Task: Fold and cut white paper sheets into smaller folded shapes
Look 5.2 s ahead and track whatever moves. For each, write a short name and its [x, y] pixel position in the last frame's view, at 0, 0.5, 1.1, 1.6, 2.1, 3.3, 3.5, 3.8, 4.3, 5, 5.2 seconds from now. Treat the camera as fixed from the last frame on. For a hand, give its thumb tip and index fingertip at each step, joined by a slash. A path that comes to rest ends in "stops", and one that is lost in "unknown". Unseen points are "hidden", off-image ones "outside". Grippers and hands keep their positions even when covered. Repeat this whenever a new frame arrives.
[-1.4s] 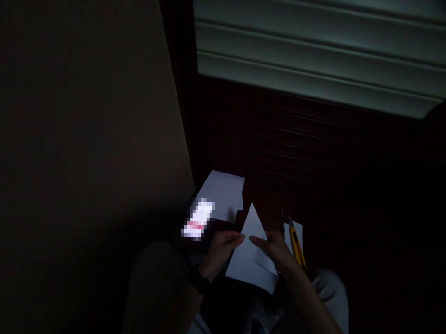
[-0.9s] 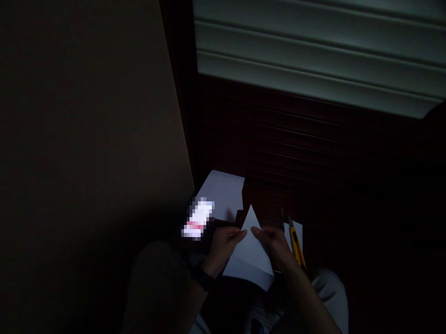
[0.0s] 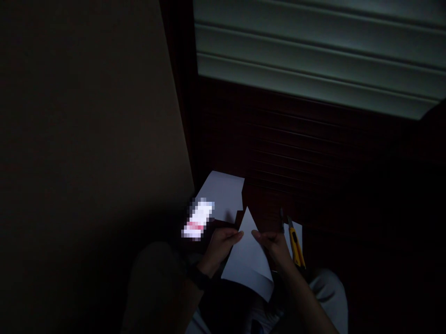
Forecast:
folded white paper sheet: [248, 257] [247, 259] [246, 254] [246, 255] [247, 254] [241, 257] [241, 257] [238, 254] [236, 238] [244, 251] [242, 247]
left hand: [243, 233]/[244, 239] [242, 232]/[244, 238] [241, 232]/[244, 238] [240, 229]/[242, 235] [240, 231]/[243, 234] [237, 211]/[239, 217] [238, 211]/[241, 217] [236, 211]/[237, 216] [236, 210]/[235, 217] [248, 221]/[247, 218] [243, 216]/[243, 214]
right hand: [257, 234]/[258, 246] [257, 235]/[259, 248] [256, 237]/[260, 251] [257, 237]/[259, 249] [257, 236]/[261, 249] [257, 246]/[261, 260] [257, 247]/[261, 260] [259, 250]/[264, 265] [280, 237]/[277, 240] [254, 233]/[251, 237] [258, 240]/[254, 242]

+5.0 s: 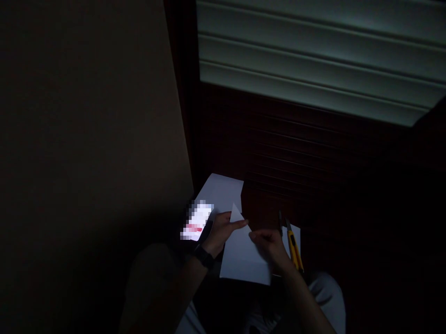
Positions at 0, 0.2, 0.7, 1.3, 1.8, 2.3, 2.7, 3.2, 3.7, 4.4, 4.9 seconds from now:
folded white paper sheet: [242, 252] [240, 248] [232, 244] [248, 262] [262, 253] [261, 247] [265, 249] [261, 250] [259, 250] [251, 243] [260, 250]
left hand: [247, 223]/[246, 220] [242, 218]/[242, 216] [231, 209]/[233, 212] [246, 220]/[245, 222] [251, 234]/[253, 228] [250, 236]/[251, 242] [234, 237]/[237, 242] [255, 240]/[257, 242] [246, 229]/[247, 234] [241, 230]/[240, 233] [222, 237]/[223, 242]
right hand: [253, 235]/[249, 239] [257, 241]/[253, 244] [274, 253]/[269, 254] [254, 242]/[258, 253] [262, 242]/[266, 247] [263, 238]/[265, 244] [271, 240]/[270, 247] [265, 239]/[266, 248] [280, 240]/[279, 250] [266, 235]/[267, 242] [274, 236]/[279, 246]

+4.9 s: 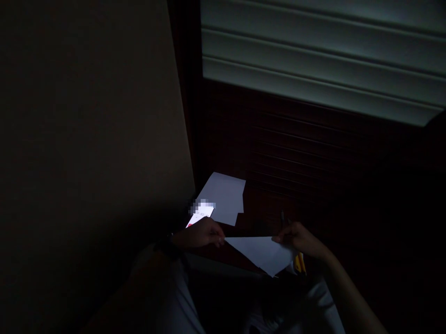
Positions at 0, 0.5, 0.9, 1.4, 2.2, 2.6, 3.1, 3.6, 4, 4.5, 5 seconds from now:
folded white paper sheet: [263, 252] [262, 260] [248, 227] [251, 235] [251, 244] [252, 245] [256, 256] [258, 260] [257, 252] [252, 247] [245, 250]
left hand: [224, 238]/[225, 243] [253, 247]/[253, 244] [239, 224]/[241, 229] [243, 232]/[246, 231] [236, 224]/[236, 227] [238, 232]/[239, 231] [241, 241]/[241, 244] [235, 237]/[240, 236] [235, 228]/[239, 220] [241, 230]/[241, 230] [251, 235]/[244, 233]
right hand: [278, 238]/[282, 248] [264, 242]/[273, 250] [287, 218]/[283, 215] [264, 232]/[260, 230] unknown

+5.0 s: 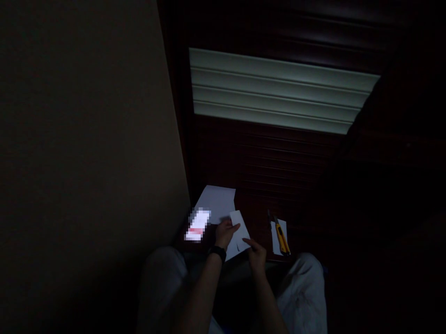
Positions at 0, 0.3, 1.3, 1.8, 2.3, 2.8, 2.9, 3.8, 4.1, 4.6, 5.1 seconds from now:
folded white paper sheet: [238, 237] [243, 238] [247, 253] [245, 247] [237, 233] [247, 222] [248, 223] [243, 211] stops
left hand: [240, 224]/[236, 224] [244, 234]/[241, 230] [250, 247]/[248, 247] [247, 241]/[245, 241] [242, 225]/[241, 224] [252, 211]/[250, 215] [253, 213]/[250, 216] [245, 207]/[241, 213] [247, 207]/[245, 212] stops
right hand: [248, 250]/[245, 240] [258, 242]/[256, 232] [259, 241]/[252, 239] [255, 237]/[250, 236] [247, 215]/[247, 216] [256, 206]/[256, 209] [257, 207]/[257, 210] [252, 205]/[250, 204] stops

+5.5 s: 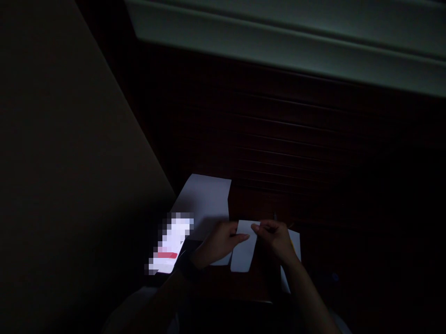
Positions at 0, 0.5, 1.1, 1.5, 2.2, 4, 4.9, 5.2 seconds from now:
folded white paper sheet: [241, 247] [241, 247] [242, 241] [243, 235] [248, 227] [246, 240] [244, 246] [244, 244]
left hand: [250, 236]/[252, 234] [249, 235]/[249, 237] [248, 231]/[246, 236] [246, 231]/[242, 238] [242, 231]/[246, 229] [247, 229]/[246, 235] [242, 230]/[244, 233] [241, 229]/[243, 232]

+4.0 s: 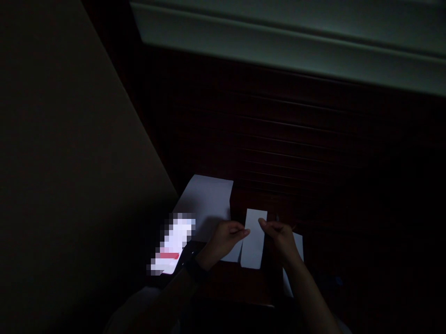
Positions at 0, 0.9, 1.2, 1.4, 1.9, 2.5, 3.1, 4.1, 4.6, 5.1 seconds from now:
folded white paper sheet: [249, 241] [247, 247] [246, 245] [244, 250] [242, 244] [240, 242] [238, 237] [235, 232] [234, 231] [243, 243]
left hand: [250, 230]/[248, 236] [245, 231]/[247, 234] [243, 231]/[245, 233] [244, 230]/[246, 234] [243, 227]/[244, 232] [240, 224]/[242, 228] [241, 220]/[241, 228] [237, 215]/[237, 222] [235, 214]/[234, 221] [245, 226]/[242, 235]

